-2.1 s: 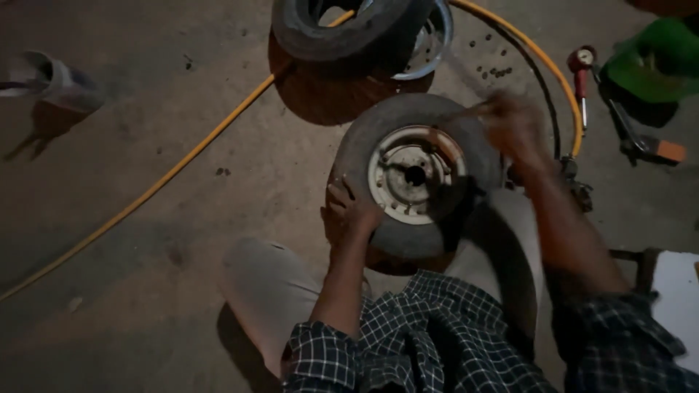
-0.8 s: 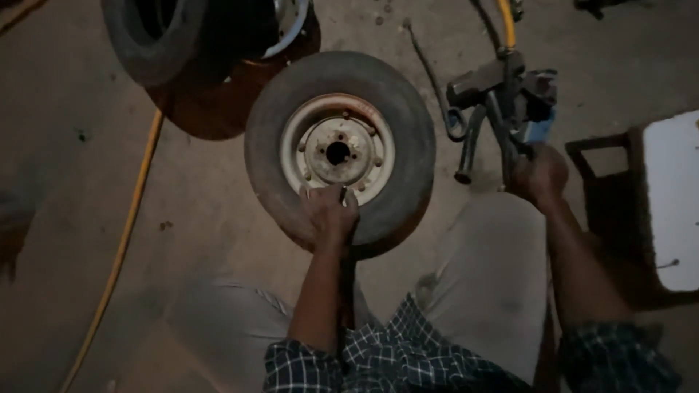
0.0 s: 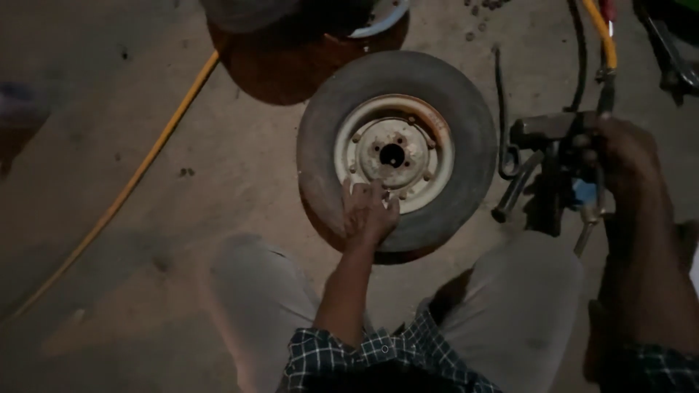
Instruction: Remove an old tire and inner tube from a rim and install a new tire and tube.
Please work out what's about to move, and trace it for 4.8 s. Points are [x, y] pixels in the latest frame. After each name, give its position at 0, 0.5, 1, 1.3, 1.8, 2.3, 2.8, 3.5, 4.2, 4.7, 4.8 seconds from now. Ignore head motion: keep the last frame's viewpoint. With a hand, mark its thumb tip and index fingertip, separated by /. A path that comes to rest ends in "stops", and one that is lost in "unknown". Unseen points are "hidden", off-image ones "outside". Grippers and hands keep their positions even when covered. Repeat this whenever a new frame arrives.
air inflator nozzle on yellow hose: [602, 126] [517, 94] [427, 97] [419, 100] [402, 112] [397, 138] [397, 128] [381, 148] [393, 141] stops
left hand: [395, 200]/[385, 188] [401, 207]/[381, 197] [405, 202]/[384, 181] [402, 203]/[382, 181] [400, 199]/[386, 169] [392, 209]/[390, 189] [396, 211]/[392, 188] [386, 206]/[390, 180] stops
right hand: [597, 134]/[592, 130] [550, 76]/[555, 57] [501, 41]/[490, 76] [500, 49]/[484, 78] [468, 63]/[464, 88] [430, 98]/[432, 120] [434, 79]/[435, 77] [423, 101]/[428, 93] [429, 97]/[435, 88] [427, 99]/[432, 97] [428, 98]/[433, 98]

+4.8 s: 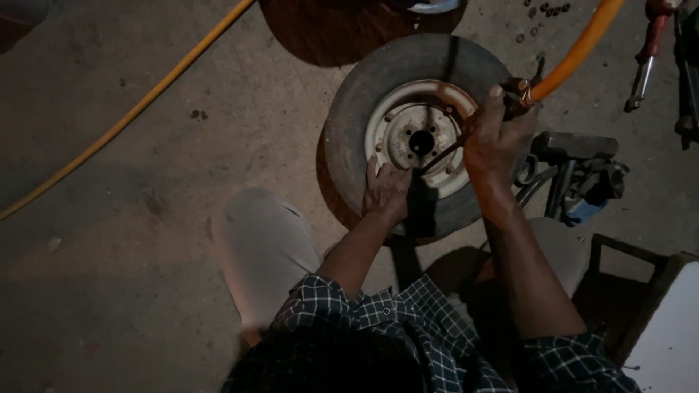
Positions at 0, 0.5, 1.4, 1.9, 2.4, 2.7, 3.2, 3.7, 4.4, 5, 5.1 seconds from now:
air inflator nozzle on yellow hose: [483, 124] [546, 76] [597, 159] stops
red tire pressure gauge: [652, 40] [652, 40] [680, 58] [657, 59] [617, 62] [510, 104] [476, 113] [486, 134] [480, 107] [608, 85] outside
left hand: [401, 196]/[408, 167] [423, 198]/[415, 161] [425, 170]/[418, 164] [418, 175]/[411, 168] [421, 174]/[405, 162] [422, 170]/[411, 141] [412, 168]/[416, 166] [411, 153]/[405, 147] [414, 154]/[420, 158] [421, 174]/[420, 151] [435, 167]/[430, 158]
right hand: [497, 91]/[499, 93] [561, 39]/[560, 55] [665, 100]/[690, 92] [695, 73]/[695, 78] [582, 69]/[582, 63] [469, 123]/[484, 112] [445, 130]/[447, 122] [450, 144]/[448, 138] [448, 120]/[445, 133] [642, 74]/[637, 66] outside

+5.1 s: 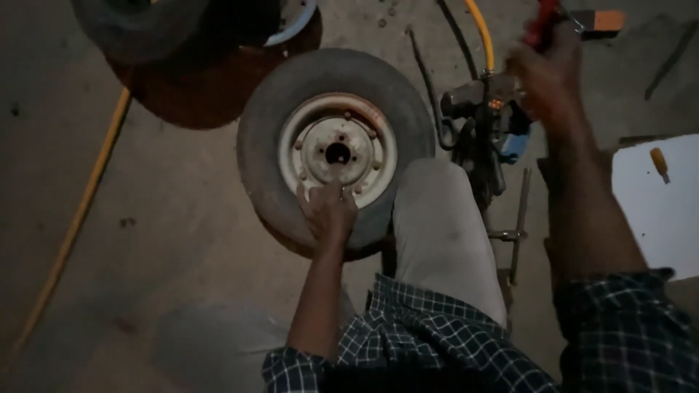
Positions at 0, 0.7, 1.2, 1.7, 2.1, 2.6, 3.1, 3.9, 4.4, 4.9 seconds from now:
wheel with white rim and tire: [337, 153] [337, 153] [337, 153] [327, 121] [283, 168] [172, 384] [172, 385] [145, 360] stops
red tire pressure gauge: [537, 31] [534, 79] [513, 65] stops
left hand: [347, 189]/[339, 182] [349, 182]/[347, 183] [343, 170]/[334, 173] [332, 143]/[334, 145] [296, 184]/[292, 165] [202, 368]/[168, 356] [200, 348]/[188, 357] [105, 181]/[84, 187] [100, 109]/[71, 124] [79, 101]/[48, 109]
right hand: [513, 44]/[525, 26] [519, 109]/[523, 101] [410, 111]/[436, 109] [404, 131]/[396, 134] [365, 187]/[371, 167] [335, 256]/[339, 231] [394, 199]/[400, 171] [204, 78]/[203, 44] outside unknown

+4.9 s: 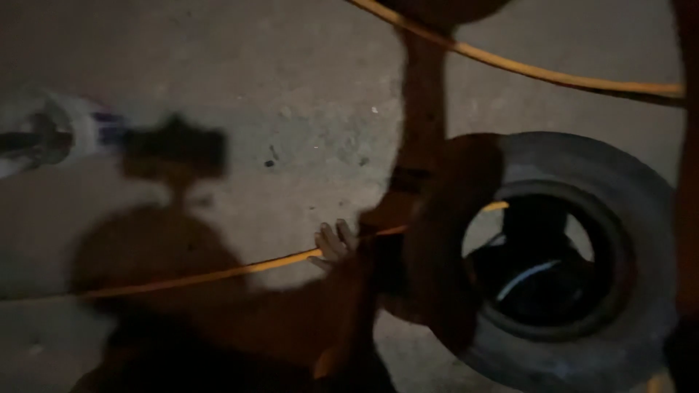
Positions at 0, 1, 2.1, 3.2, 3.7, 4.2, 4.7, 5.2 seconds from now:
loose black tire: [543, 262] outside outside outside stops
left hand: [356, 224]/[332, 217] outside outside outside outside outside/[448, 390] outside/[439, 386] outside/[499, 383]

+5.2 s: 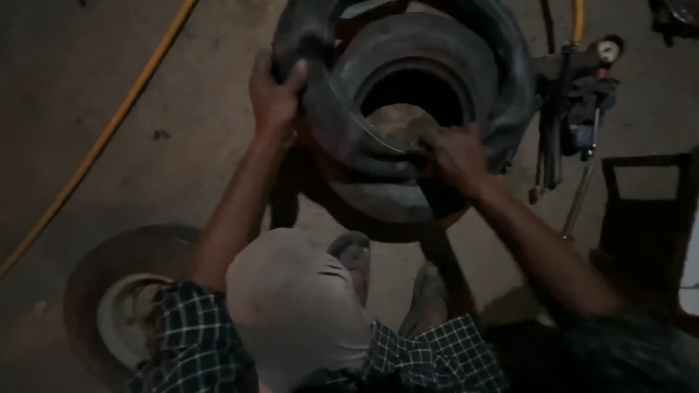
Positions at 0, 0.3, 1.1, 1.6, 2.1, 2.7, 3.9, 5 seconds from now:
loose black tire: [413, 118] [413, 118] [413, 118] [413, 118] [413, 118] [413, 118] [435, 141] [409, 139]
black rubber inner tube: [404, 71] [434, 73] [458, 94] [460, 83] [483, 83] [491, 92] [472, 114] [461, 109]
left hand: [308, 63]/[299, 52] [363, 111]/[321, 41] [377, 141]/[375, 123] [380, 120]/[359, 100] [405, 105]/[413, 85] [410, 117]/[415, 91] [377, 87]/[366, 46] [383, 66]/[372, 58]
right hand: [432, 148]/[423, 139] [411, 155]/[409, 122] [382, 178]/[382, 160] [380, 168]/[384, 149] [370, 156]/[380, 149] [382, 148]/[387, 142] [380, 137]/[400, 131] [516, 107]/[539, 89]

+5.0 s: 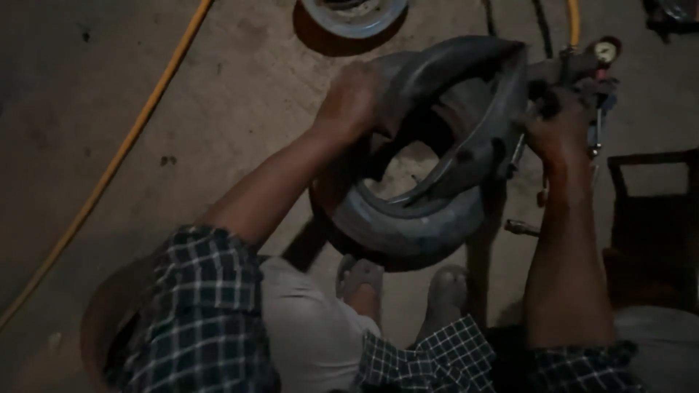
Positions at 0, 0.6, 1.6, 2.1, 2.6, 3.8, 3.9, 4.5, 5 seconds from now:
loose black tire: [406, 153] [421, 150] stops
black rubber inner tube: [453, 120] [462, 97] [459, 108] [427, 101] [412, 106] [424, 102] [433, 100] [414, 127] [415, 136]
left hand: [373, 86]/[364, 80] [436, 180]/[430, 157] [449, 184]/[441, 175] [443, 178]/[437, 171] [446, 177]/[438, 179] [437, 96]/[422, 96] [436, 41]/[420, 37] [409, 99]/[398, 68] [406, 103]/[408, 88]
right hand: [506, 114]/[531, 93] [487, 117]/[510, 95] [474, 138]/[487, 129] [481, 104]/[490, 97] [443, 131]/[444, 113] [480, 110]/[495, 102] [460, 114]/[466, 118] [461, 135]/[447, 144] [452, 129]/[451, 130]

